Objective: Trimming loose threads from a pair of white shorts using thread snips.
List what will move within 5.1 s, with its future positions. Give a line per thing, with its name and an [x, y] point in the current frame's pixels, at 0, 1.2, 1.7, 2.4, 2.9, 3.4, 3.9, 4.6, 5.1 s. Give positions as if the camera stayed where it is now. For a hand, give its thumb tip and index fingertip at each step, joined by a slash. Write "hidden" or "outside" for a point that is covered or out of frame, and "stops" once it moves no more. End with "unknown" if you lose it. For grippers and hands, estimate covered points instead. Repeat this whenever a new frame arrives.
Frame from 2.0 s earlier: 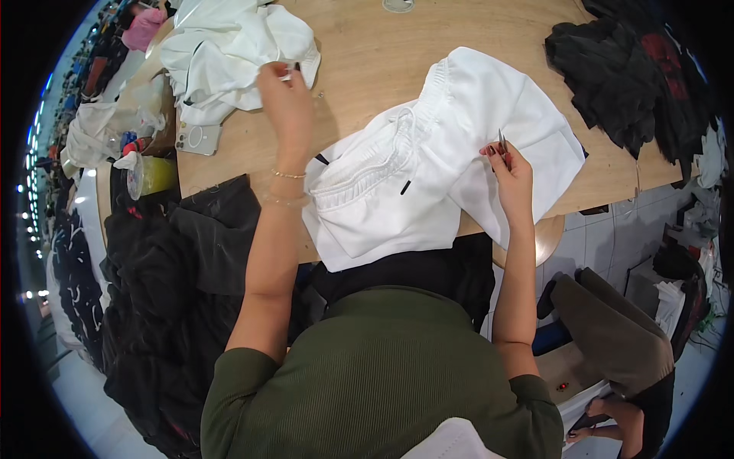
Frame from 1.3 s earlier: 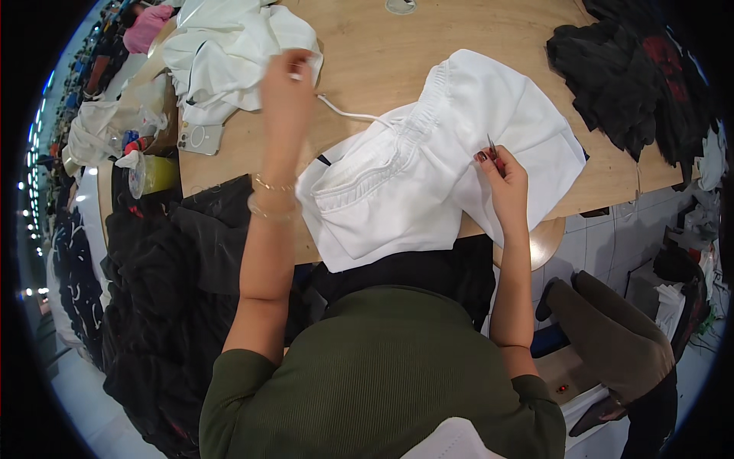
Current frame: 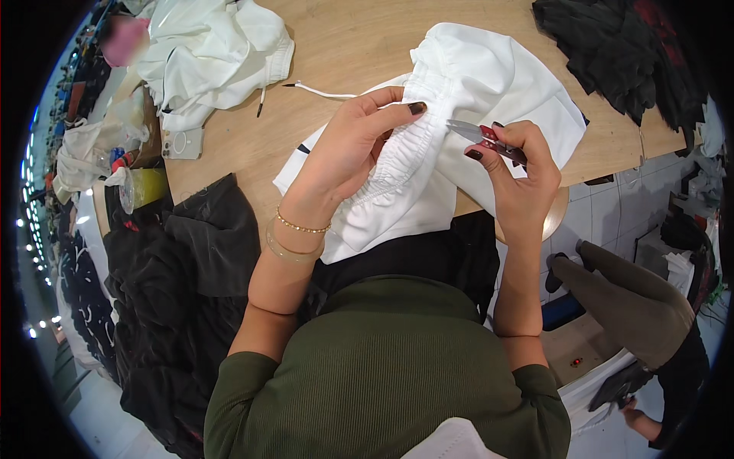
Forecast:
red-handled thread snips: [486, 138] [484, 122] [563, 117] [574, 80] [487, 129] [496, 96] [462, 98] [479, 120] [467, 125]
left hand: [413, 109]/[426, 100] [427, 137]/[432, 106] [425, 138]/[426, 98] [405, 144]/[401, 99] [417, 149]/[413, 89] [407, 144]/[407, 92] [392, 129]/[395, 111] [405, 113]/[407, 102] [404, 104]/[402, 100]
right hand: [471, 147]/[496, 140] [450, 118]/[457, 96] [534, 105]/[534, 104] [566, 79]/[567, 80] [449, 134]/[459, 114] [465, 105]/[463, 104] [448, 111]/[444, 113] [470, 126]/[482, 123] [463, 133]/[477, 127]

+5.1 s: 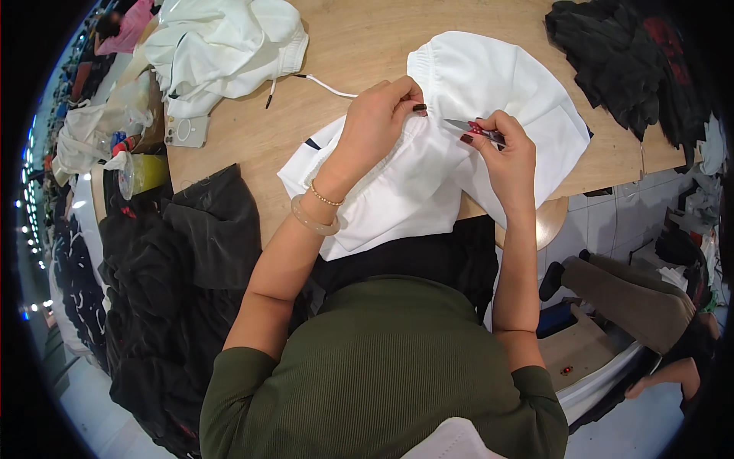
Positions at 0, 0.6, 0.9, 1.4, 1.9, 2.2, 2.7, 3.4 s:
red-handled thread snips: [476, 130] [452, 114] [465, 109] [470, 123] [465, 119] [463, 117] stops
left hand: [415, 104]/[414, 101] [409, 96]/[412, 94] [385, 82]/[383, 80] [404, 126]/[404, 110] [416, 130]/[411, 101] [415, 130]/[411, 100] [417, 131]/[413, 103] [417, 126]/[420, 103]
right hand: [472, 137]/[486, 132] [450, 123]/[462, 114] [460, 118]/[474, 109] [461, 136]/[473, 117] [462, 131]/[473, 111] [457, 130]/[468, 108] [460, 125]/[468, 104] [456, 126]/[463, 105]

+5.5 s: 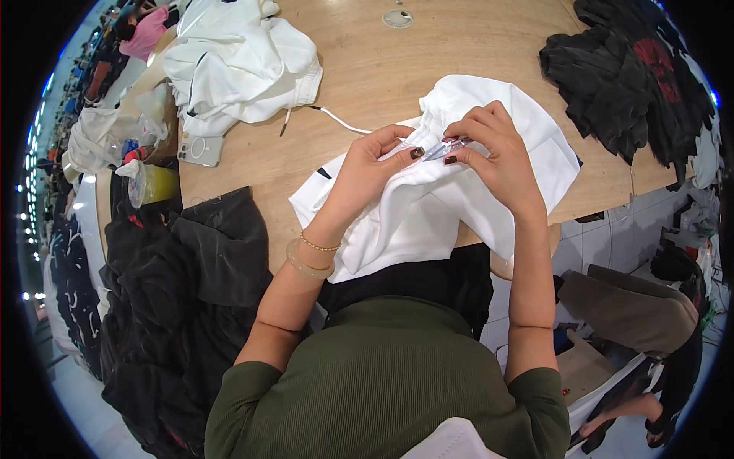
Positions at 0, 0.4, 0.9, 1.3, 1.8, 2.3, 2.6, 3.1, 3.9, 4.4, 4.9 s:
red-handled thread snips: [451, 146] [473, 133] [499, 109] [462, 141] [462, 144] [472, 136] [460, 141] [461, 139] [494, 133] [504, 124] [479, 123]
right hand: [453, 154]/[454, 137] [459, 147]/[466, 127] [488, 114]/[488, 114] [460, 154]/[470, 133] [465, 156]/[472, 134] [464, 156]/[473, 132] [461, 153]/[470, 131] [456, 154]/[465, 133] [458, 141]/[471, 112] [474, 123]/[472, 113] [465, 133]/[472, 120]

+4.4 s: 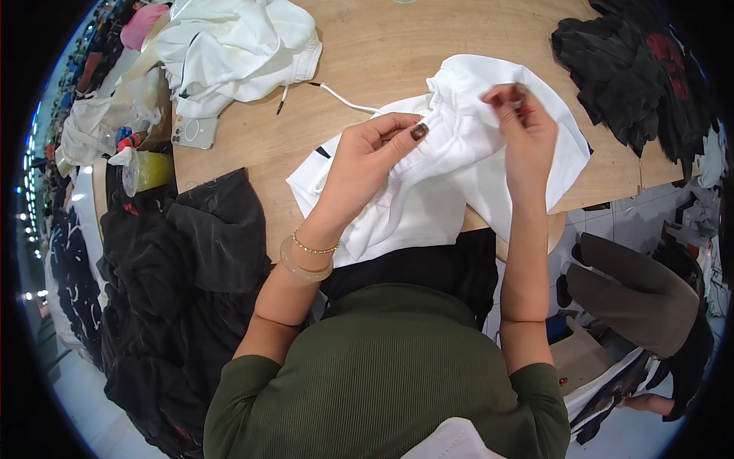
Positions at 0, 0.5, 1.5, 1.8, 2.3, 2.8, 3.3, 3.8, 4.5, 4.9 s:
red-handled thread snips: [520, 106] [492, 103] [467, 123] [467, 120] [470, 102] [510, 103] [461, 111] [462, 111] [525, 110] [509, 116]
left hand: [417, 133]/[427, 127] [417, 141]/[427, 132] [415, 140]/[427, 131] [422, 139]/[430, 129] [414, 126]/[424, 109] [406, 130]/[431, 103] [413, 136]/[433, 108] [415, 135]/[435, 99] [414, 144]/[420, 82] [413, 145]/[412, 82]
right hand: [487, 102]/[485, 91] [478, 112]/[486, 99] [464, 137]/[475, 115] [455, 132]/[467, 112] [459, 111]/[471, 97] [496, 114]/[505, 98] [465, 123]/[469, 104] [463, 122]/[469, 104] [489, 106]/[485, 102] [489, 110]/[497, 111]

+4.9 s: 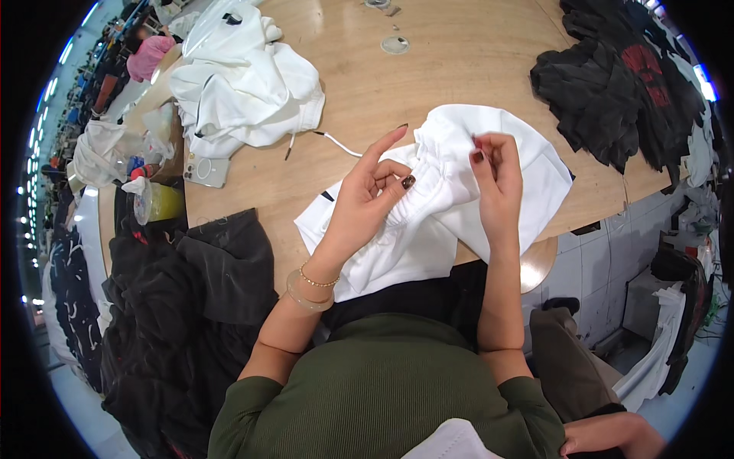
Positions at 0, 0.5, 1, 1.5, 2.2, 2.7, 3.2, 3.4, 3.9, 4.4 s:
white drawstring shorts: [435, 203] [436, 203] [441, 199] [437, 195] [433, 190] [440, 198] [452, 206] [450, 206] [440, 202] [435, 202]
red-handled thread snips: [489, 156] [440, 174] [450, 168] [442, 163] [429, 173] [425, 183] [445, 195] [476, 175] [480, 171] [489, 168]
left hand: [407, 188]/[405, 133] [397, 188]/[396, 133] [394, 187]/[390, 126] [386, 189]/[383, 129] [389, 183]/[381, 126] [397, 185]/[391, 127] [412, 194]/[408, 136] [407, 194]/[404, 135] [412, 192]/[401, 137] [406, 191]/[393, 131]
right hand: [472, 152]/[478, 153] [437, 184]/[451, 172] [447, 180]/[461, 166] [439, 177]/[452, 161] [427, 176]/[424, 155] [433, 183]/[427, 163] [446, 193]/[443, 177] [456, 179]/[456, 169] [447, 183]/[451, 168] [479, 174]/[487, 165]

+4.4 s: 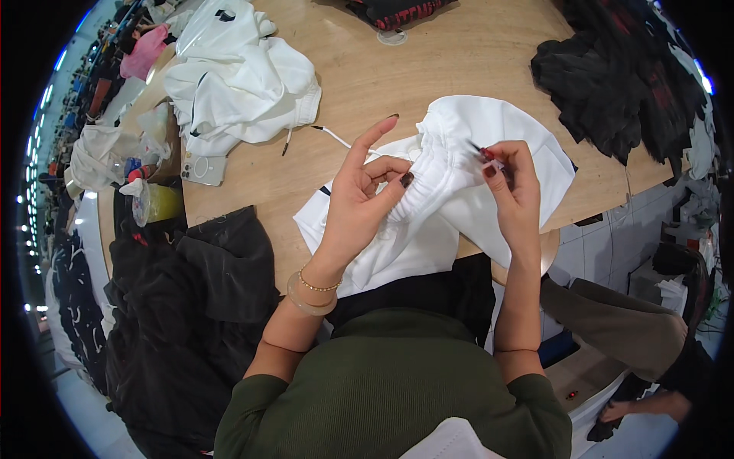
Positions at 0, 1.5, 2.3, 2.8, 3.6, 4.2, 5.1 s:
white drawstring shorts: [436, 196] [441, 216] [422, 198] stops
red-handled thread snips: [491, 161] [446, 144] [455, 179] [463, 133] [453, 147] [443, 157] [426, 163]
left hand: [405, 185]/[391, 124] [370, 202]/[383, 133] [383, 197]/[389, 180] [376, 166]/[372, 162] [396, 170]/[395, 168] [394, 168]/[392, 164] [399, 155]/[396, 156]
right hand: [480, 167]/[488, 158] [451, 168]/[447, 170] [442, 180]/[428, 169] [439, 139]/[430, 141] [448, 134]/[436, 141] [438, 161]/[441, 155] [431, 168]/[437, 162]

